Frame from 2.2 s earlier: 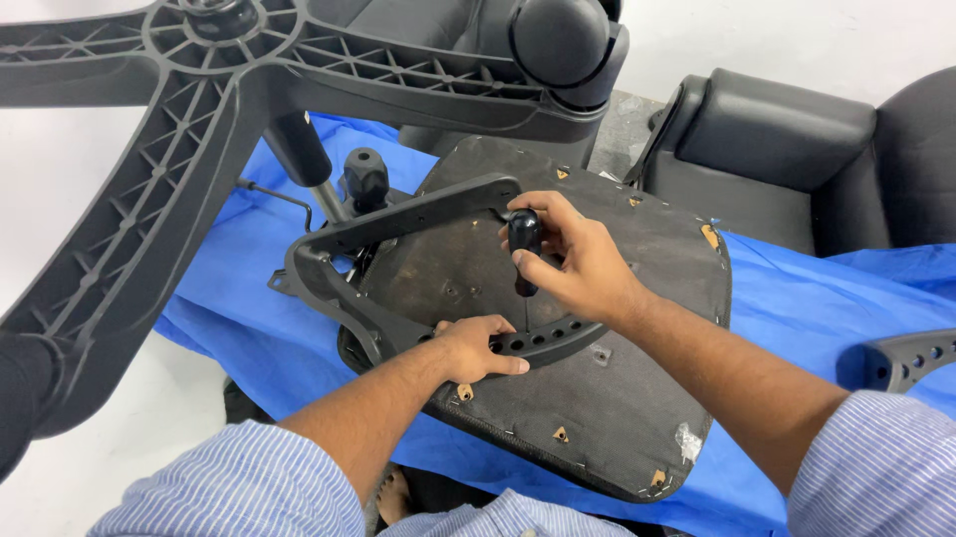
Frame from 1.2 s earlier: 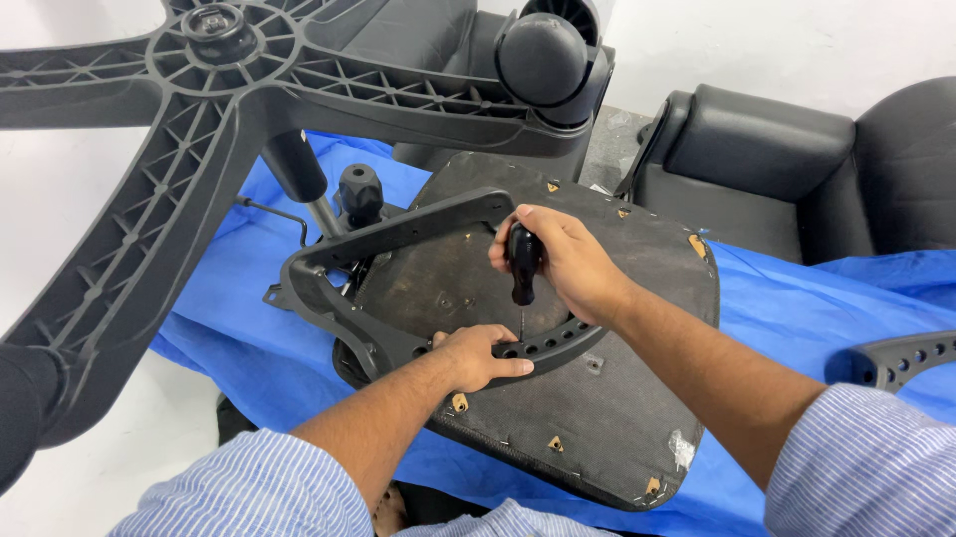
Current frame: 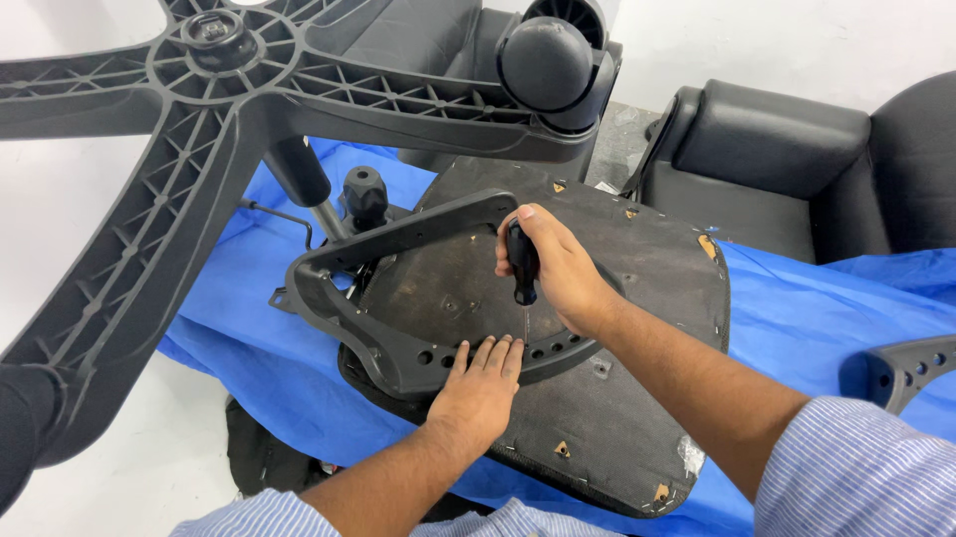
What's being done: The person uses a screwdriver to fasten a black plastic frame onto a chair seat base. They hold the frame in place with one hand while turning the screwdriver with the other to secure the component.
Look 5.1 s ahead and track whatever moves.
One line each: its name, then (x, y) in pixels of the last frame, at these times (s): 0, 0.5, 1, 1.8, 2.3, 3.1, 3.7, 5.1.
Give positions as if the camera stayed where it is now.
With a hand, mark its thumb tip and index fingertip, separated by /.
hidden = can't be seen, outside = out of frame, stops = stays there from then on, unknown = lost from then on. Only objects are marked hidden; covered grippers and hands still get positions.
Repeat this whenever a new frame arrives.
left hand: (514, 384)/(515, 339) (498, 391)/(512, 341) stops
right hand: (528, 206)/(503, 239) (521, 220)/(502, 242) (516, 224)/(500, 245) (525, 219)/(499, 241) (528, 223)/(501, 247) (508, 231)/(489, 253) (510, 232)/(485, 258) (501, 231)/(483, 255)

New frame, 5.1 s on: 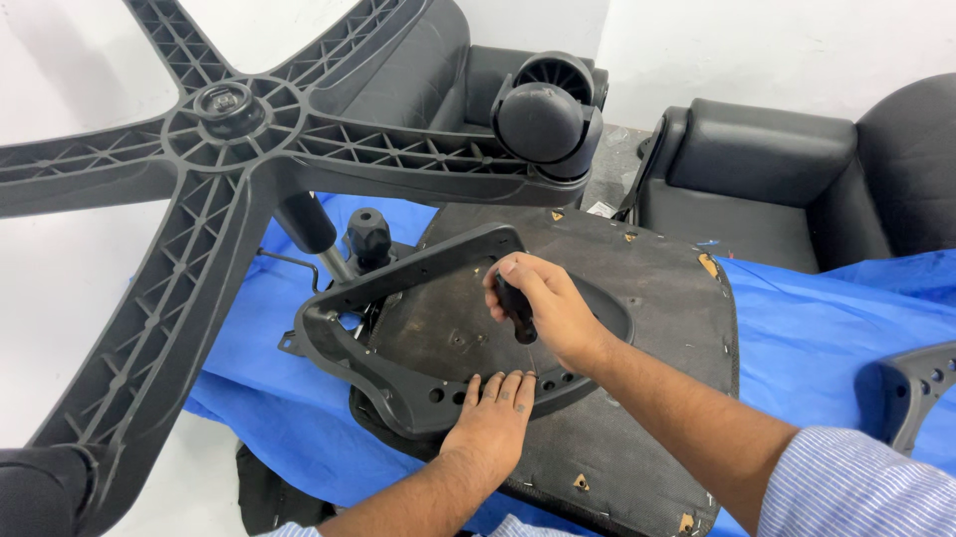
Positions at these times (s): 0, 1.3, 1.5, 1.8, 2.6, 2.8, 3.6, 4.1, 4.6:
right hand: (507, 265)/(491, 288) (518, 262)/(510, 277) (519, 263)/(505, 282) (528, 259)/(517, 277) (526, 254)/(504, 282) (515, 262)/(506, 280) (510, 261)/(495, 279) (511, 259)/(503, 274) (498, 271)/(504, 275)

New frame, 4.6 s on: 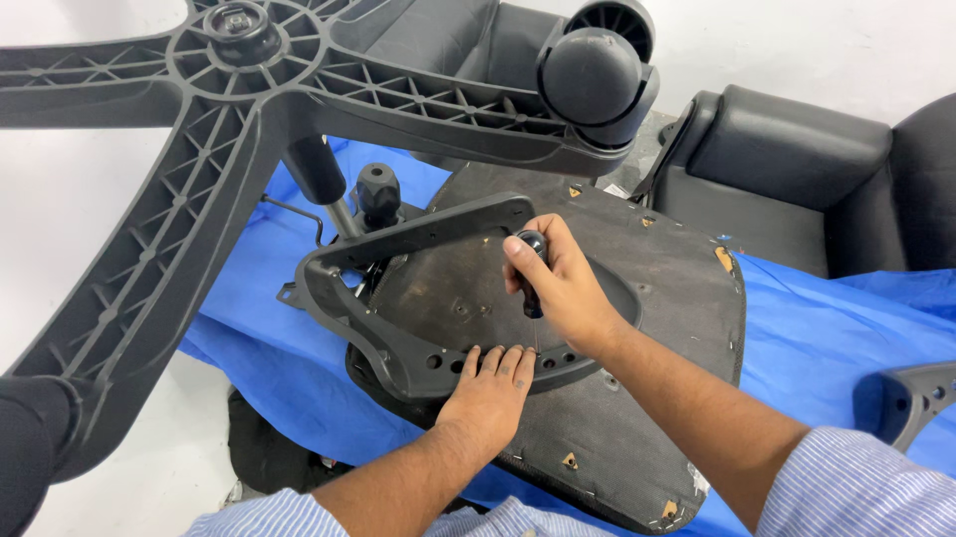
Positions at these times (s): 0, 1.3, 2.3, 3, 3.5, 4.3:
black-handled screwdriver: (532, 283) (522, 274) (531, 278) (541, 280) (546, 284) (552, 290)
right hand: (515, 242)/(520, 248) (507, 275)/(513, 222) (522, 277)/(520, 226) (525, 273)/(535, 229) (537, 269)/(541, 237) (563, 244)/(551, 245)

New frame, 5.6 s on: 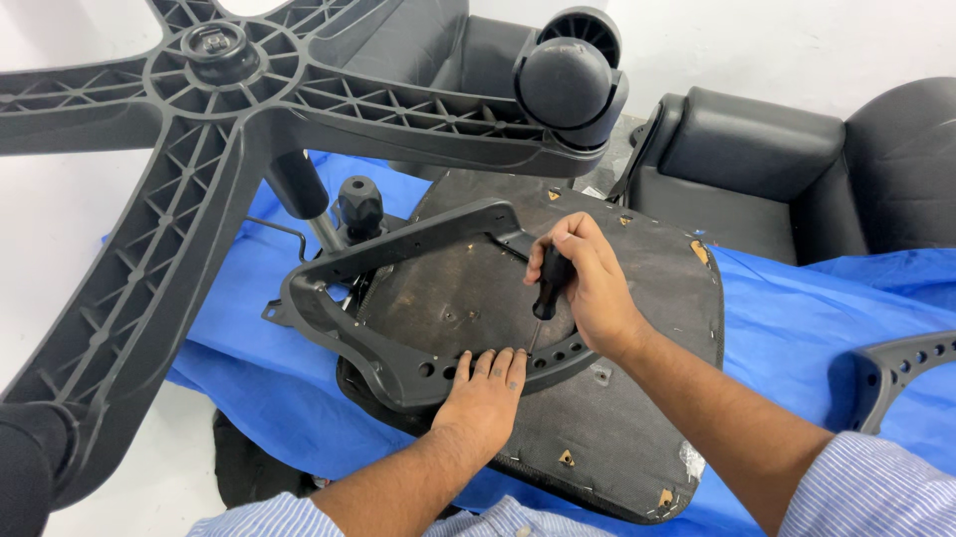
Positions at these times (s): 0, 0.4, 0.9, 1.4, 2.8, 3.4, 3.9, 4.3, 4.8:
right hand: (562, 235)/(552, 239) (555, 237)/(529, 250) (561, 225)/(536, 243) (559, 229)/(531, 244) (565, 228)/(534, 241) (547, 231)/(524, 256) (552, 222)/(527, 247) (540, 231)/(532, 244) (534, 237)/(534, 238)

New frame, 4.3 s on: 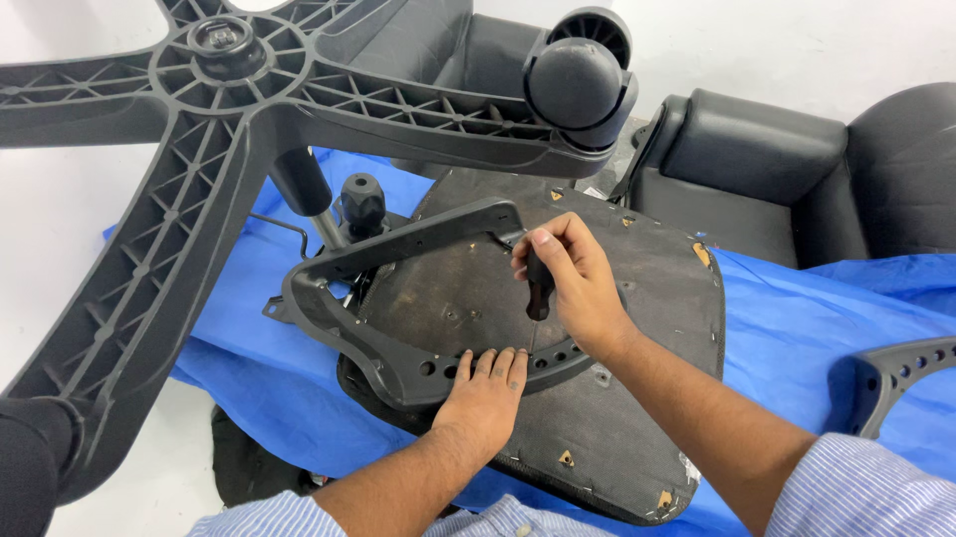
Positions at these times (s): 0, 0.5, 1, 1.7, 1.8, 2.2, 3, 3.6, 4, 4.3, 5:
black-handled screwdriver: (539, 288) (538, 287) (550, 287) (552, 285) (550, 285) (551, 286) (557, 288) (561, 274) (568, 279) (568, 290) (584, 319)
black plastic armrest frame: (441, 303) (440, 304) (441, 302) (448, 303) (448, 303) (452, 298) (451, 302) (450, 298) (450, 295) (448, 313) (458, 339)
left hand: (506, 400)/(517, 349) (506, 401)/(518, 350) (505, 400)/(517, 349) (490, 418)/(479, 335) (487, 413)/(479, 336) (480, 416)/(480, 335) (477, 413)/(480, 329) (483, 412)/(481, 331) (480, 410)/(472, 338) (477, 437)/(471, 370) (488, 459)/(480, 387)
right hand: (543, 233)/(535, 245) (536, 239)/(536, 240) (535, 251)/(545, 254) (537, 258)/(535, 243) (529, 264)/(539, 246) (532, 275)/(541, 247) (538, 288)/(548, 234) (547, 270)/(566, 217) (552, 279)/(574, 224) (553, 292)/(572, 234) (569, 323)/(584, 262)

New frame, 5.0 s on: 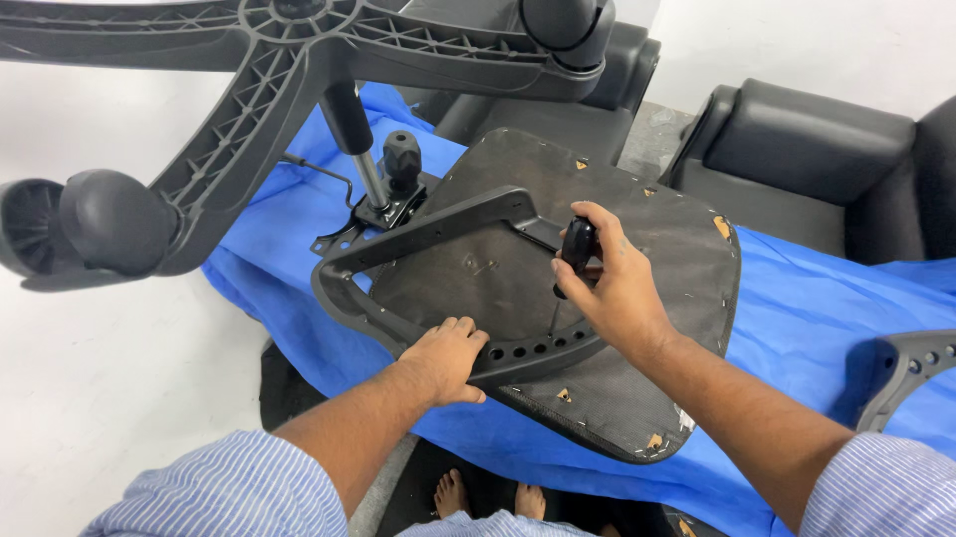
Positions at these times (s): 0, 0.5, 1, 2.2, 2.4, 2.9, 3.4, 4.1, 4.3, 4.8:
black-handled screwdriver: (571, 263) (572, 274) (560, 283) (543, 280) (544, 271) (550, 266) (536, 271) (535, 264) (532, 263) (525, 259)
black plastic armrest frame: (462, 289) (461, 293) (450, 298) (443, 291) (443, 284) stops
left hand: (479, 402)/(479, 337) (454, 405)/(470, 332) (425, 415)/(460, 337) (437, 396)/(446, 331) (458, 376)/(462, 325) (459, 369)/(460, 323) (457, 376)/(461, 329) (438, 383)/(467, 341) (455, 374)/(465, 325) (445, 375)/(466, 328)
right hand: (556, 265)/(574, 207) (558, 258)/(573, 221) (546, 268)/(568, 233) (535, 266)/(540, 230) (529, 258)/(541, 222) (546, 249)/(553, 235) (521, 255)/(539, 234) (518, 246)/(536, 224) (518, 243)/(522, 231) (518, 238)/(512, 211)

